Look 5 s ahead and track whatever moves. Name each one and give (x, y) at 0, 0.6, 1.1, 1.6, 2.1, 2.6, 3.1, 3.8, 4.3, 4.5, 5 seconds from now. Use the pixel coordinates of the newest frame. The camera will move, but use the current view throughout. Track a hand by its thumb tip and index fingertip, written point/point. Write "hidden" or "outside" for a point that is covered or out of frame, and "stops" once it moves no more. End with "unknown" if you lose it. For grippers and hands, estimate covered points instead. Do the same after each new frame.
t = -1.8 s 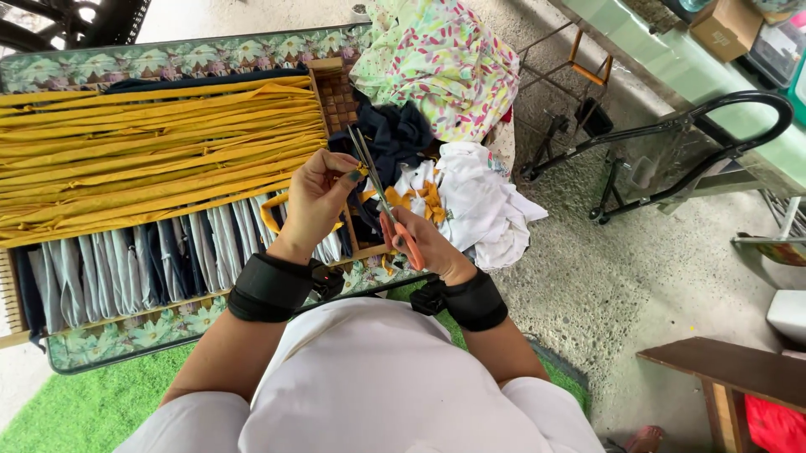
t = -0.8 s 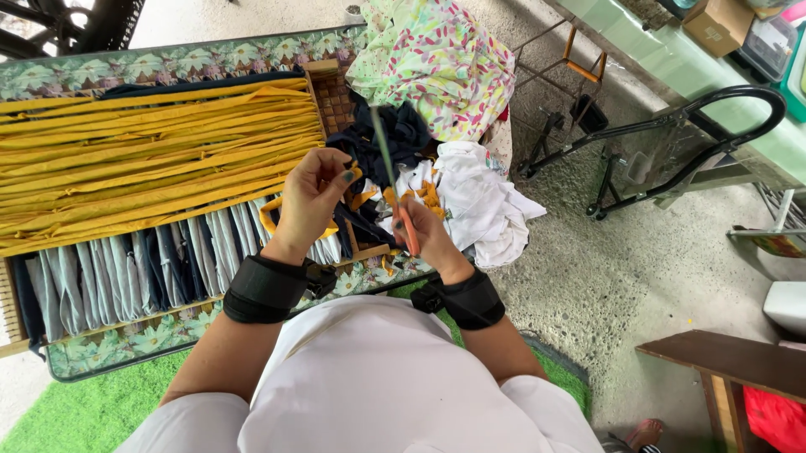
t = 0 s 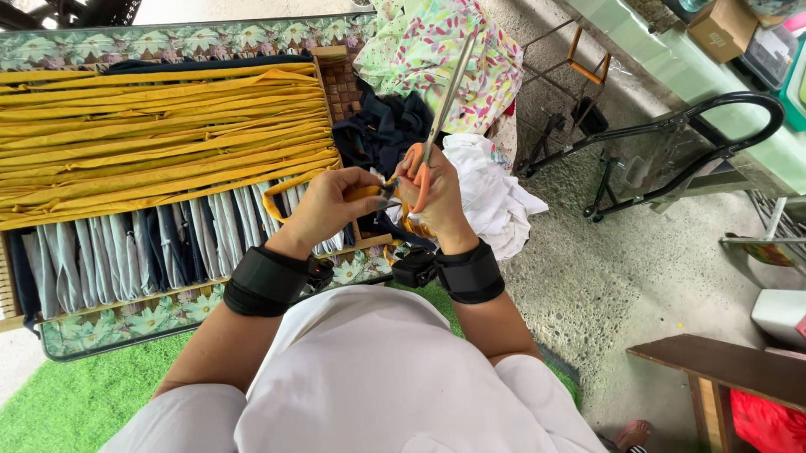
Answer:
orange-handled scissors: (428, 147) (437, 156) (392, 206) (394, 209) (393, 209) (438, 169) (474, 34) (474, 34) (474, 34) hidden hidden
yellow fabric strip: (272, 209) (274, 212) (274, 215) (273, 215) (275, 213) (322, 211) (301, 234) (162, 232) (216, 237) (189, 227) (198, 216)
navy fabric strip: (398, 229) (400, 231) (369, 222) (369, 222) (371, 219) (386, 225) (373, 228) (303, 240) (201, 264) (194, 253) (204, 247)
left hand: (380, 203)/(381, 188) (381, 192)/(387, 181) (371, 172)/(368, 169) (361, 165)/(358, 161) (366, 168)/(363, 164) (333, 177)/(328, 167) (292, 223)/(300, 226) (44, 276)/(49, 283) (72, 290)/(62, 279) (42, 292)/(39, 279) (41, 283)/(48, 262)
right hand: (395, 183)/(407, 166) (407, 188)/(416, 176) (395, 244)/(383, 224) (389, 246)/(388, 233) (389, 243)/(388, 231) (432, 181)/(427, 177) (394, 128)/(403, 123) (501, 190)/(493, 182) (320, 240)/(319, 226) (294, 224)/(291, 213) (362, 188)/(361, 187)

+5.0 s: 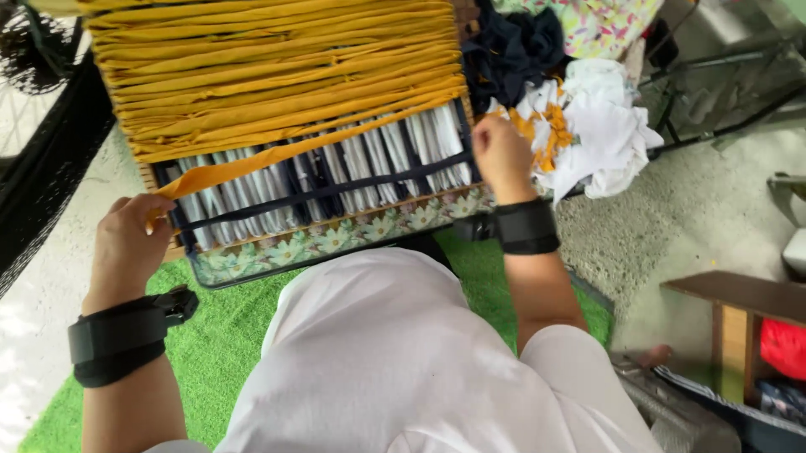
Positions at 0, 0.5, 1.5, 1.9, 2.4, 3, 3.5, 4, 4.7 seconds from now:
navy fabric strip: (330, 191) (370, 189) (397, 194) (451, 177) (444, 191) (424, 197) (409, 205) (402, 202) (386, 210)
navy fabric strip with wide end: hidden hidden (613, 148) (614, 166) (573, 141) (598, 145) (624, 153) (565, 148) (550, 164)
left hand: (165, 223)/(170, 202) (304, 189)/(303, 172) (510, 148)/(507, 143) (549, 133)/(553, 126) (555, 130)/(557, 122) (544, 144)/(545, 137) (554, 146)/(559, 137) (549, 144)/(560, 134) (543, 147)/(544, 132)
right hand: (479, 133)/(480, 131) (509, 101)/(515, 99) (641, 128)/(658, 111) (605, 136)/(607, 130) (594, 131)/(596, 128) (544, 153)/(534, 150) (564, 135)/(562, 130) (574, 138)/(574, 128) (547, 138)/(541, 142)

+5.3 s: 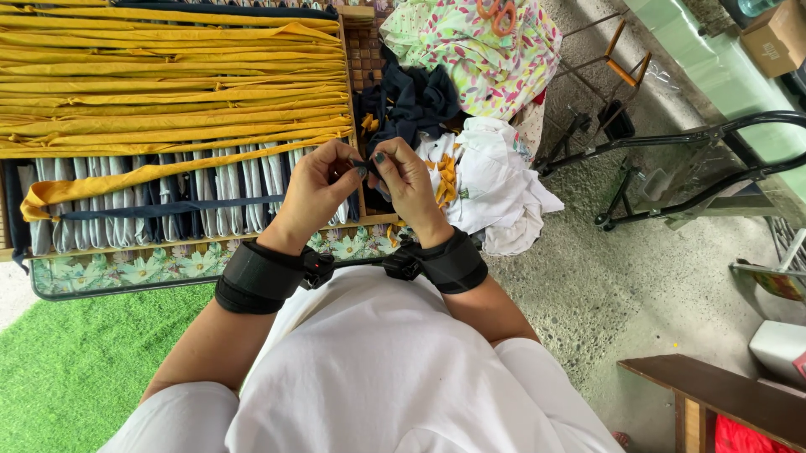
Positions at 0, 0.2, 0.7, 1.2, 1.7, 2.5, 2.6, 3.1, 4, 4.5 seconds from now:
navy fabric strip with wide end: (377, 191) (380, 191) (376, 186) (356, 191) (376, 196) (387, 194) (388, 192) (387, 193) (375, 201) (365, 201)
left hand: (360, 173)/(361, 165) (362, 184)/(364, 173) (349, 175)/(345, 172) (345, 163)/(345, 163) (362, 194)/(368, 176) (364, 199)/(360, 191) (362, 198)/(360, 191) (356, 184)/(363, 174) (355, 183)/(354, 184) (356, 183)/(352, 168)
right hand: (376, 156)/(373, 163) (377, 155)/(371, 164) (369, 195)/(365, 175) (361, 209)/(361, 204) (368, 184)/(371, 180) (374, 186)/(377, 183) (371, 184)/(374, 180) (373, 189)/(375, 181) (367, 194)/(372, 190) (367, 194)/(372, 196)

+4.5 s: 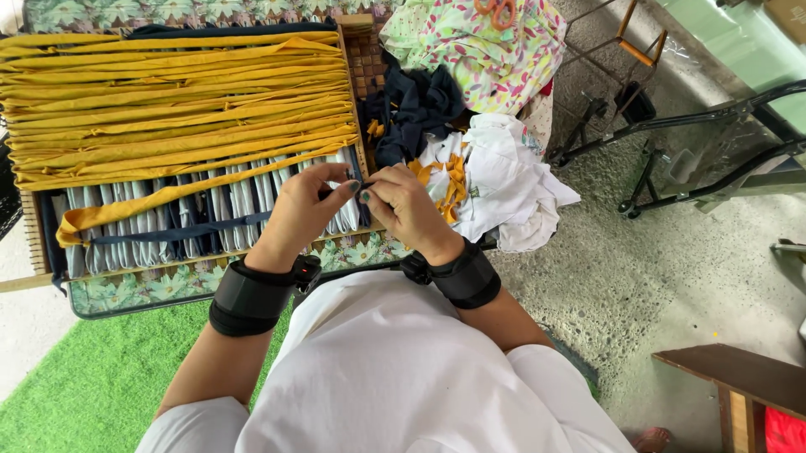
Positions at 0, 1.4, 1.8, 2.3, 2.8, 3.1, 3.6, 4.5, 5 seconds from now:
orange-handled scissors: hidden hidden hidden hidden outside outside (450, 101) (395, 169) (389, 114)
navy fabric strip: (210, 228) (227, 221) (227, 222) (222, 216) (236, 188) (237, 158) (207, 183) (190, 195) (186, 201)
navy fabric strip with wide end: (363, 205) (374, 209) (372, 208) (386, 169) (390, 126) (388, 110) (391, 132) (365, 153) (359, 142)
left hand: (352, 188)/(348, 173) (374, 198)/(366, 205) (360, 181)/(358, 198) (361, 181)/(362, 177) (340, 136)/(337, 134) (348, 120)/(343, 125) (355, 112)/(353, 113) (355, 131)/(353, 132) (351, 139)/(349, 146)
right hand: (364, 198)/(369, 199) (385, 191)/(397, 197) (374, 196)/(380, 193) (400, 173)/(406, 169) outside/(517, 1) (497, 10)/(518, 23) (430, 167)/(429, 126) (393, 199)/(394, 201) (350, 162)/(370, 145)

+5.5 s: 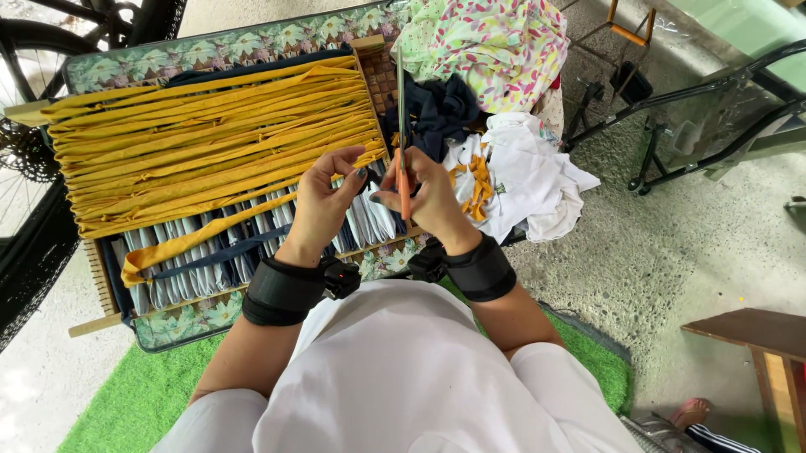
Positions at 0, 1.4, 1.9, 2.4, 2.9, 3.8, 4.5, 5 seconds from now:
orange-handled scissors: (403, 151) (390, 191) (395, 194) (394, 191) (469, 98) (515, 27) stops
navy fabric strip: (233, 250) (229, 251) (233, 250) (232, 248) (242, 245) (267, 201) stops
navy fabric strip with wide end: (373, 180) (371, 188) (374, 188) (375, 187) (377, 183) (380, 161) stops
left hand: (362, 174)/(355, 181) (361, 161)/(353, 165) (365, 164)/(357, 167) (367, 162)/(359, 166) (350, 182)/(349, 174) (320, 226)/(318, 219) (322, 227)/(321, 221) (327, 236)/(325, 230)
right hand: (377, 194)/(392, 176) (383, 231)/(401, 208) (396, 212)/(404, 214) (397, 212)/(405, 215) (464, 115)/(469, 122) (390, 109)/(388, 106) (373, 84)/(373, 84) (365, 82)/(366, 82)

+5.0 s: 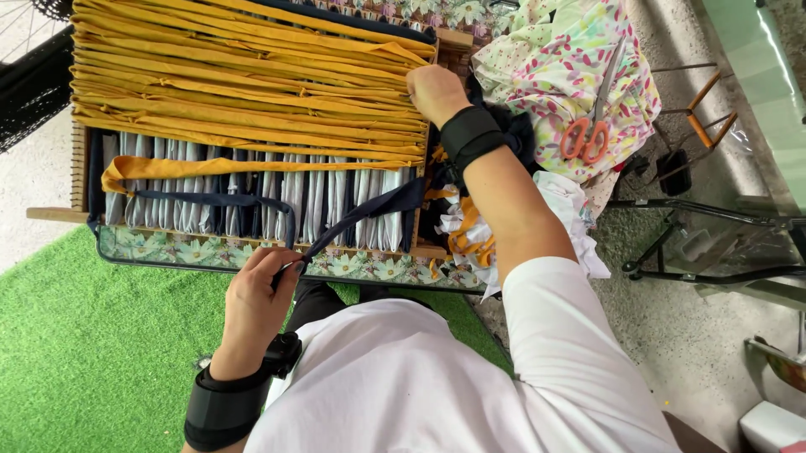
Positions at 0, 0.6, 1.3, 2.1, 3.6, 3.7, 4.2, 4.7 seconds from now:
yellow fabric strip: (252, 166) (252, 166) (239, 163) (234, 139) (283, 147) (284, 150) (286, 150) (292, 149)
navy fabric strip: (243, 200) (203, 212) (383, 238) (319, 225) (330, 232) stops
navy fabric strip with wide end: (382, 204) (366, 269) (557, 265) (436, 306) (440, 314) stops
left hand: (296, 266)/(296, 257) (337, 283)/(333, 265) (93, 207)/(70, 191) (40, 136)/(40, 122) (94, 140)/(98, 132) (96, 144)/(100, 138) (96, 128)/(100, 122) (104, 136)/(106, 130)
right hand: (413, 93)/(414, 93) (377, 286)/(361, 269) (589, 281)/(600, 279) (468, 294)/(476, 302) (471, 309)/(477, 309) (472, 310)/(477, 310) (471, 312)/(477, 312) (476, 313)/(482, 315)

